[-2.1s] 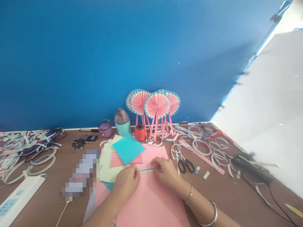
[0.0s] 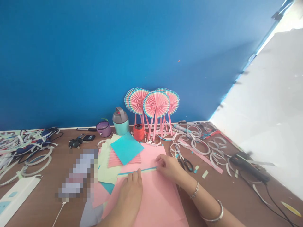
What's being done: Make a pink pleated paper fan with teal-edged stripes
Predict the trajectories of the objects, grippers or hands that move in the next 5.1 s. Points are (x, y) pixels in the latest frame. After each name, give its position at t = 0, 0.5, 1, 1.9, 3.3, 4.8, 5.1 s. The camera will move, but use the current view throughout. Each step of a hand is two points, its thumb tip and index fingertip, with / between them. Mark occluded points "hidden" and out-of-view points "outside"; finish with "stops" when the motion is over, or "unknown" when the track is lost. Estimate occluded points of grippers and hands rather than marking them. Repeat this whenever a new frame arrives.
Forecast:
pink paper sheet with teal-striped edge: (144, 201) (145, 201) (144, 199) (147, 198) (150, 195) (150, 201) (150, 201)
right hand: (162, 168)/(157, 163) (162, 168)/(158, 163) (165, 162)/(163, 160) (159, 167)/(161, 161) (169, 140)/(168, 142) (160, 167)/(159, 168) (158, 166)/(158, 167)

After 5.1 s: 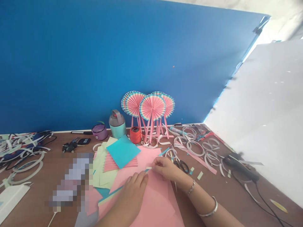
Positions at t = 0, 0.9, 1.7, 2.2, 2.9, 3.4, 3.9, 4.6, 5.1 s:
pink paper sheet with teal-striped edge: (147, 205) (146, 204) (147, 204) (147, 205) (145, 203) (144, 203) (145, 203) (144, 201) (147, 182)
short teal paper strip: (162, 154) (163, 153) (162, 153) (163, 153) (163, 154) (162, 154) (162, 154) (169, 150) (169, 150)
left hand: (136, 190)/(148, 177) (138, 191)/(148, 179) (139, 189)/(148, 174) (139, 190)/(148, 174) (143, 175)/(145, 166) (147, 173)/(148, 177) (146, 174)/(148, 180) (144, 171)/(144, 176) (132, 168)/(134, 166)
right hand: (154, 168)/(155, 170) (155, 169)/(155, 172) (156, 170)/(154, 172) (156, 170)/(154, 171) (154, 170)/(153, 173) (157, 171)/(152, 175) (156, 171)/(154, 174) (156, 160)/(152, 158) (160, 156)/(161, 159)

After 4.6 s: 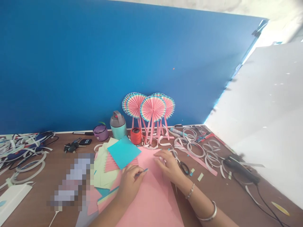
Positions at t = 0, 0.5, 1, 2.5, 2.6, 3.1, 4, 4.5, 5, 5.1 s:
pink paper sheet with teal-striped edge: (144, 202) (148, 183) (141, 184) (150, 193) (151, 199) (152, 195) (145, 191) (142, 192) (148, 216) (148, 216)
roll of white double-sided tape: (171, 155) (171, 155) (171, 155) (171, 155) (171, 155) (171, 155) (181, 143) (178, 143) (153, 159) (153, 161)
left hand: (145, 171)/(144, 177) (132, 169)/(134, 167) (122, 157)/(122, 153) (135, 170)/(139, 168) (139, 173)/(143, 174) (140, 180)/(154, 169) (148, 196)/(154, 182) (149, 206)/(155, 189) (146, 168)/(147, 154) (145, 168)/(149, 159)
right hand: (156, 161)/(153, 158) (161, 157)/(161, 160) (162, 158)/(162, 161) (172, 150)/(171, 152) (176, 146)/(174, 149) (166, 156)/(160, 155) (175, 150)/(171, 149) (180, 144)/(178, 146) (153, 170)/(154, 171) (152, 174)/(152, 175)

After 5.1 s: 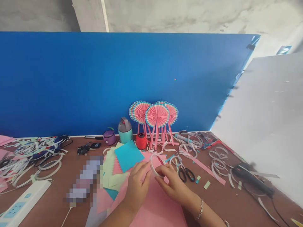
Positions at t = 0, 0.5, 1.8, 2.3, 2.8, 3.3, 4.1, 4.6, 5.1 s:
roll of white double-sided tape: (158, 165) (156, 165) (165, 164) (164, 164) (164, 167) (164, 168) (165, 166) (167, 159) (186, 147)
strip of white double-sided tape: hidden hidden (143, 176) (142, 173) (142, 179) (143, 181) (143, 179) (143, 172) (114, 170)
left hand: (150, 170)/(154, 162) (146, 170)/(149, 170) (125, 176)/(123, 172) (121, 174)/(117, 169) (120, 180)/(119, 171) (119, 182)/(120, 173) (120, 181)/(120, 173) (119, 177)/(114, 170) (110, 170)/(112, 173)
right hand: (157, 177)/(157, 178) (156, 177)/(155, 178) (171, 171)/(166, 171) (168, 170)/(165, 172) (169, 175)/(166, 178) (170, 175)/(167, 179) (170, 173)/(165, 177) (171, 166)/(164, 167) (187, 152)/(184, 147)

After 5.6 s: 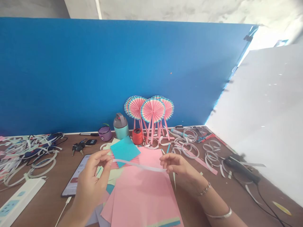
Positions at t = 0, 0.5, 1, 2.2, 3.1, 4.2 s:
strip of white double-sided tape: (140, 166) (135, 170) (135, 167) (139, 175) stops
left hand: (110, 161)/(108, 152) (108, 170)/(105, 163) (107, 169)/(104, 161) (115, 181)/(117, 172) stops
right hand: (168, 169)/(161, 161) (161, 167)/(156, 164) (160, 162)/(160, 166) (164, 171)/(161, 170) stops

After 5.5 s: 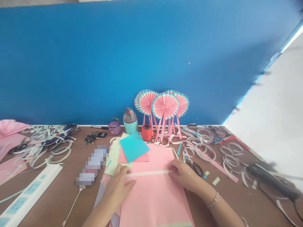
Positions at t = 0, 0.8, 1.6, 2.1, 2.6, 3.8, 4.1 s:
pink paper sheet with teal-striped edge: (154, 199) (159, 185) (161, 177) (160, 183) (159, 181) (160, 183) (158, 181)
strip of white double-sided tape: (149, 173) (155, 160) (158, 155) (163, 156) (160, 155) (161, 155) (154, 151)
left hand: (130, 181)/(130, 176) (139, 161)/(138, 161) (136, 159)/(135, 163) (139, 162)/(137, 167) (140, 164)/(137, 169) (140, 165)/(140, 170) (137, 162)/(135, 166)
right hand: (175, 173)/(171, 173) (174, 158)/(179, 164) (186, 146)/(183, 150) (144, 161)/(141, 165) (144, 162)/(141, 167) (144, 166)/(142, 170) (156, 151)/(155, 153)

